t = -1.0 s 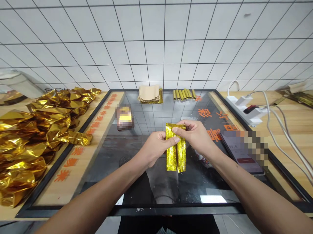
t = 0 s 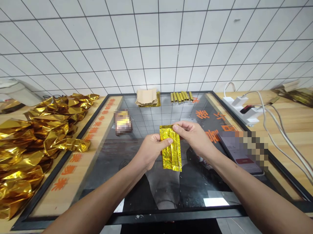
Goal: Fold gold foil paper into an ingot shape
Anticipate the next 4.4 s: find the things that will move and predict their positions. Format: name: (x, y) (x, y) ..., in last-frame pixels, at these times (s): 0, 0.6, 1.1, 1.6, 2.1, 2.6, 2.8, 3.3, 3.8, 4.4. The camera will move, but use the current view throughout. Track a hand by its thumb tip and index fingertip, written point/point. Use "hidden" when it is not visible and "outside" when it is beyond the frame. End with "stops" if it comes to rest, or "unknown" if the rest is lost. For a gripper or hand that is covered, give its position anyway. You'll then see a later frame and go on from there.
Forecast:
folded gold foil paper: (171, 148) (167, 143) (165, 141) (163, 140) (165, 142) (168, 145) (168, 146) (170, 150) (171, 153) (172, 154)
left hand: (178, 140)/(174, 141) (174, 135)/(170, 136) (170, 133)/(167, 134) (169, 132)/(165, 133) (171, 132)/(168, 134) (176, 138)/(170, 140) (176, 139)/(170, 141) (178, 142)/(173, 143) (180, 146)/(175, 146) (181, 148)/(174, 148)
right hand: (171, 127)/(172, 131) (169, 131)/(173, 136) (168, 134)/(172, 139) (166, 138)/(172, 141) (168, 135)/(174, 140) (170, 132)/(174, 134) (170, 131)/(174, 133) (175, 125)/(176, 133) (170, 131)/(171, 135) (168, 136)/(169, 138)

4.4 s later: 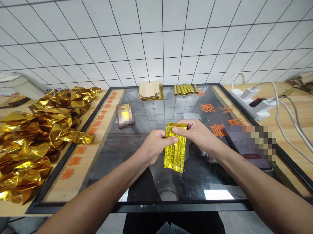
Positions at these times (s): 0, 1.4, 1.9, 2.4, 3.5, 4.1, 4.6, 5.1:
folded gold foil paper: (175, 148) (184, 141) (186, 138) (188, 135) (191, 131) (186, 146) (188, 159) (189, 152)
left hand: (185, 141)/(177, 142) (188, 142)/(178, 149) (186, 142)/(178, 149) (180, 142)/(178, 149) (182, 145)/(176, 150) (182, 134)/(177, 132) (178, 138)/(175, 140) (179, 136)/(174, 140)
right hand: (171, 129)/(173, 132) (178, 124)/(183, 128) (181, 121)/(185, 124) (184, 118)/(189, 121) (187, 114)/(191, 118) (177, 131)/(183, 133) (175, 143)/(186, 145) (172, 144)/(185, 145)

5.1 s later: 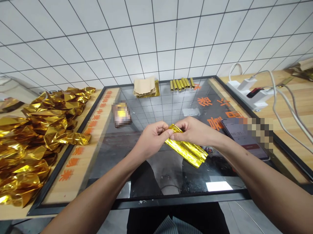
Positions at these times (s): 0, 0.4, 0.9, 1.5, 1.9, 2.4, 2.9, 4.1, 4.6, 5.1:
folded gold foil paper: (186, 146) (186, 143) (181, 140) (176, 135) (169, 128) (171, 129) (166, 124) (167, 119) (171, 124) (171, 126)
left hand: (175, 132)/(170, 136) (175, 130)/(169, 134) (171, 128)/(164, 131) (164, 124)/(158, 127) (158, 119)/(151, 122) (160, 119)/(153, 123) (151, 115)/(147, 119) (157, 117)/(150, 121) (170, 132)/(173, 124) (180, 142)/(174, 125)
right hand: (169, 139)/(182, 140) (170, 131)/(175, 135) (173, 130)/(178, 134) (175, 129)/(179, 133) (180, 122)/(184, 128) (175, 127)/(180, 132) (179, 122)/(186, 126) (180, 116)/(179, 109) (182, 120)/(179, 113) (183, 116)/(181, 107)

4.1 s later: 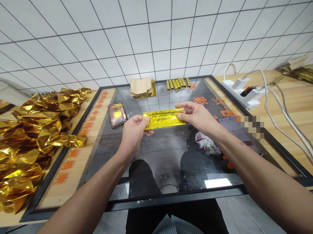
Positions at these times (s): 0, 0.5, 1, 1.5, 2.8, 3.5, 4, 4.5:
folded gold foil paper: (164, 119) (168, 124) (168, 125) stops
left hand: (153, 117)/(146, 121) (167, 132)/(170, 124) (177, 141)/(171, 124) (171, 140)/(172, 122) (176, 142)/(170, 124) (172, 146)/(166, 125) (161, 151)/(159, 130) (148, 137)/(149, 123)
right hand: (176, 116)/(176, 108) (179, 120)/(176, 112) (180, 115)/(177, 107) (159, 134)/(163, 119) (175, 129)/(176, 111) (170, 135)/(169, 121) stops

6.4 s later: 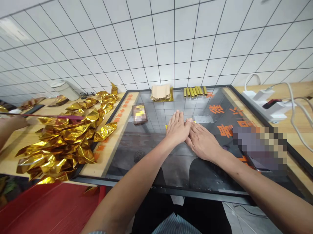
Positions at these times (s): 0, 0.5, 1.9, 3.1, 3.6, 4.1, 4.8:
left hand: (190, 118)/(182, 112) (187, 120)/(180, 114) (170, 124)/(167, 116) (185, 142)/(178, 127) (178, 140)/(180, 126) (181, 141)/(178, 126) (185, 143)/(178, 127)
right hand: (184, 137)/(185, 124) (184, 137)/(185, 123) (183, 137)/(184, 124) (190, 134)/(193, 123) (167, 134)/(172, 123) (175, 134)/(178, 123) (182, 134)/(184, 123)

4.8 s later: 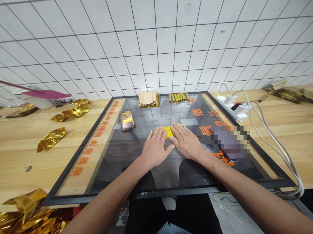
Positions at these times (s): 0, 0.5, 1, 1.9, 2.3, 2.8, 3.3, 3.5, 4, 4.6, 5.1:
left hand: (173, 145)/(166, 131) (174, 145)/(167, 131) (174, 145)/(167, 131) (173, 145)/(166, 131) (173, 144)/(167, 131) (172, 144)/(166, 131) (171, 144)/(167, 131) (168, 145)/(167, 130) (173, 145)/(167, 131) (160, 143)/(155, 131) (189, 118)/(178, 114)
right hand: (170, 138)/(171, 127) (175, 135)/(176, 126) (175, 133)/(180, 121) (171, 136)/(173, 126) (173, 137)/(177, 124) (171, 147)/(172, 134) (171, 144)/(175, 129) (155, 141)/(160, 127) (170, 137)/(172, 126) (170, 137)/(172, 126) (174, 140)/(170, 129)

